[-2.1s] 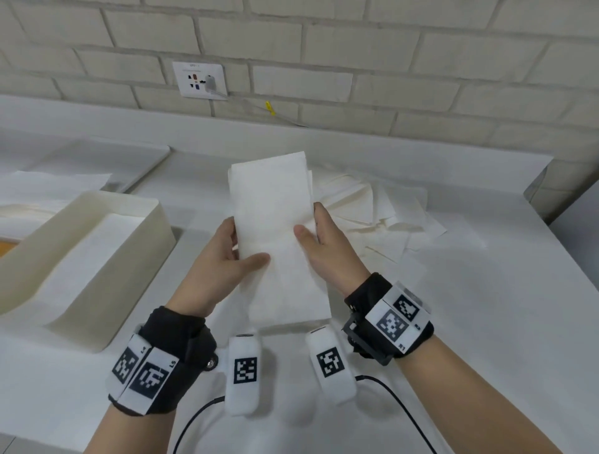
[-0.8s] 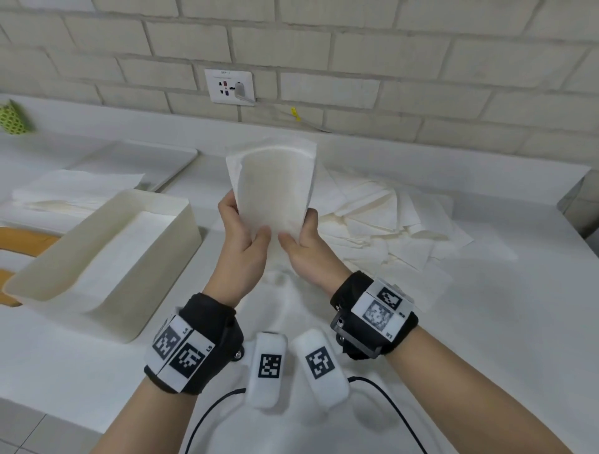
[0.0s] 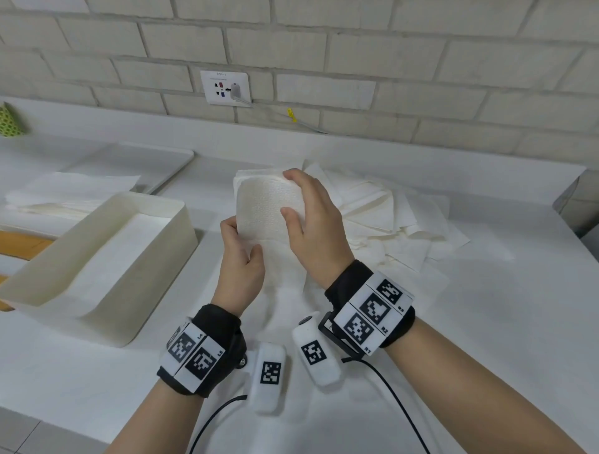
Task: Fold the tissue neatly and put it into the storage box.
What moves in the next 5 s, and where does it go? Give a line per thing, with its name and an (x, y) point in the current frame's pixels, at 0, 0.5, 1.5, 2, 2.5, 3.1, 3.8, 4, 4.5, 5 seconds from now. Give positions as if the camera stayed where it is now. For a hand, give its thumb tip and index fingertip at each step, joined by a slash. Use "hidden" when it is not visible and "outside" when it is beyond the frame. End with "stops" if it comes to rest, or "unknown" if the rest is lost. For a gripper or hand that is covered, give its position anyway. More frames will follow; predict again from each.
white folded tissue stack: (267, 223) (264, 224) (269, 223) (263, 204) (271, 228) (267, 250) (271, 249) (279, 254) (215, 232) (122, 239)
left hand: (255, 245)/(250, 223) (267, 244)/(248, 219) (256, 226)/(256, 204) (255, 225)/(240, 203) (240, 212)/(223, 186) (243, 253)/(244, 235) (241, 239)/(224, 229) (279, 259)/(262, 239) (184, 267)/(178, 188) (68, 279)/(84, 252)
right hand: (290, 206)/(286, 173) (282, 195)/(281, 195) (289, 205)/(292, 199) (285, 213)/(289, 205) (300, 226)/(289, 217) (307, 230)/(296, 223) (292, 234)/(290, 233) (289, 226)/(291, 215) (253, 179)/(243, 162) (169, 189)/(148, 191)

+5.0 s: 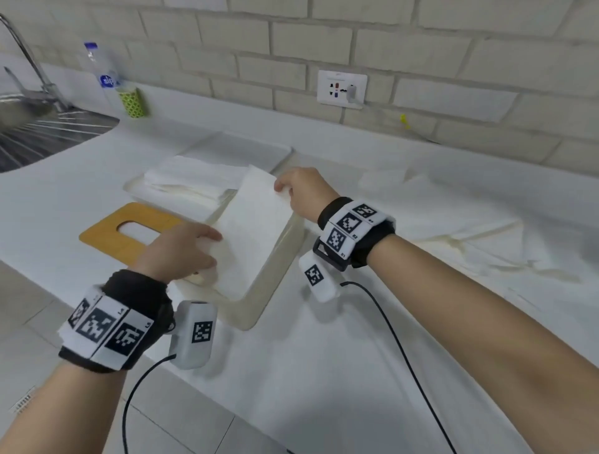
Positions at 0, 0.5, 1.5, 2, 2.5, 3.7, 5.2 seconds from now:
white folded tissue stack: (249, 229) (249, 251) (245, 240) stops
white folded tissue stack: hidden hidden hidden hidden (490, 300) (500, 264) (472, 269)
left hand: (212, 262)/(223, 238) (218, 288)/(223, 265) (464, 322)/(464, 298) (468, 339)/(472, 298) (474, 295)/(470, 305) (505, 255)/(498, 228) (408, 242)/(403, 198)
right hand: (298, 189)/(276, 188) (277, 221)/(280, 229) (479, 337)/(477, 309) (500, 320)/(486, 321) (496, 313)/(492, 293) (534, 249)/(537, 241) (566, 224)/outside

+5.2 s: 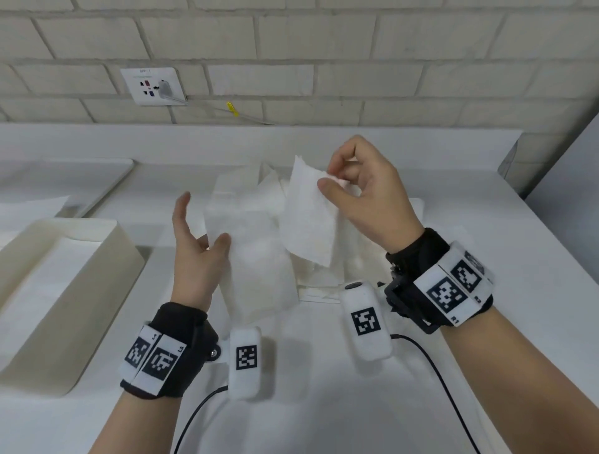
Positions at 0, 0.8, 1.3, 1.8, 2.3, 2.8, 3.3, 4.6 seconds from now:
white folded tissue stack: (271, 243) (272, 232) (295, 244) (311, 268) (281, 259) (271, 259) (268, 255) (279, 248)
left hand: (224, 233)/(200, 191) (236, 196)/(263, 205) (276, 222)/(280, 197) (270, 229)/(288, 215) (285, 240)/(268, 210) (269, 241)/(256, 210) (265, 239)/(251, 208) (266, 222)/(268, 221)
right hand: (320, 179)/(334, 174) (297, 232)/(305, 187) (304, 239)/(306, 228) (362, 311)/(374, 281) (376, 289)/(352, 252) (382, 280)/(357, 269) (345, 256)/(348, 265) (362, 188)/(372, 166)

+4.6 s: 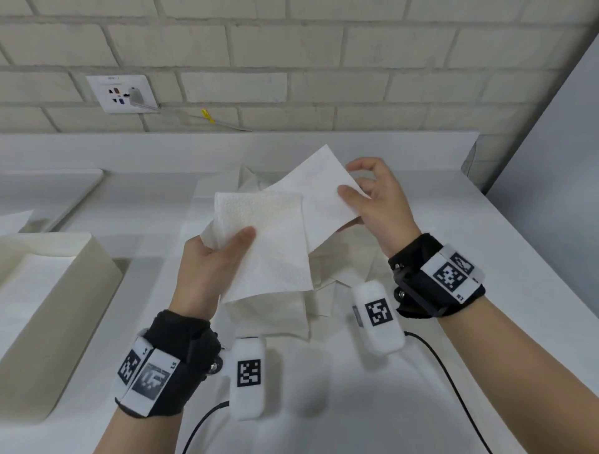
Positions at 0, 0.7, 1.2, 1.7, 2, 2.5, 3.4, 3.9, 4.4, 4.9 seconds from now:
white folded tissue stack: (264, 251) (260, 247) (282, 218) (275, 227) (282, 251) (290, 242) (262, 229) (264, 261) (251, 255) (205, 240)
left hand: (250, 226)/(251, 225) (219, 212)/(246, 214) (255, 232)/(256, 248) (209, 201)/(228, 189) (260, 213)/(282, 217) (272, 221)/(291, 241) (232, 214)/(236, 194) (243, 238)/(243, 209) (234, 238)/(231, 215) (197, 263)/(178, 231)
right hand: (340, 189)/(348, 168) (291, 218)/(282, 220) (335, 166)/(330, 180) (313, 192)/(308, 196) (294, 197)/(298, 204) (309, 188)/(307, 196) (273, 227)/(288, 197) (274, 249)/(273, 225) (272, 238)/(270, 233) (224, 248)/(225, 236)

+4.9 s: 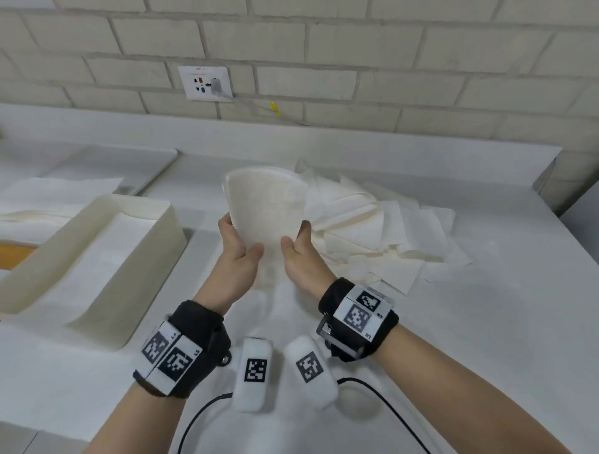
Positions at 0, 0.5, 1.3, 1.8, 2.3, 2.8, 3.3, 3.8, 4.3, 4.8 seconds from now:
white folded tissue stack: (268, 220) (255, 201) (248, 215) (253, 236) (248, 259) (248, 253) (245, 258) (242, 226) (131, 226) (106, 262)
left hand: (259, 239)/(246, 209) (247, 234)/(233, 211) (245, 238)/(232, 212) (240, 220)/(207, 204) (227, 259)/(229, 239) (224, 257)/(227, 242) (225, 264)/(230, 248) (257, 257)/(241, 223) (90, 255)/(94, 208) (67, 314)/(80, 281)
right hand: (283, 229)/(284, 219) (273, 230)/(276, 223) (266, 224)/(271, 220) (275, 234)/(270, 222) (285, 238)/(273, 234) (291, 232)/(276, 230) (284, 241)/(269, 235) (256, 209)/(256, 198) (182, 163)/(169, 146) (149, 205)/(145, 213)

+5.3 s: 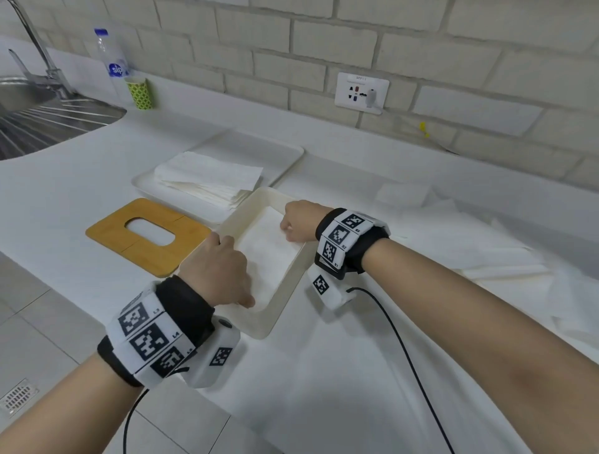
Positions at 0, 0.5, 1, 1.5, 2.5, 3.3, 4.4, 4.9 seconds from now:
white tissue sheet: hidden hidden hidden hidden (514, 266) (497, 262) (515, 266) (552, 244)
left hand: (257, 295)/(241, 271) (257, 293)/(262, 276) (445, 272)/(444, 271) (508, 359)/(499, 327) (507, 258)/(497, 260) (500, 247)/(511, 255) (473, 271)/(474, 248) (474, 274)/(427, 227)
right hand: (292, 229)/(288, 228) (283, 228)/(281, 235) (457, 305)/(466, 301) (505, 372)/(503, 348) (546, 264)/(540, 264) (482, 280)/(487, 240) (568, 245)/(544, 269) outside

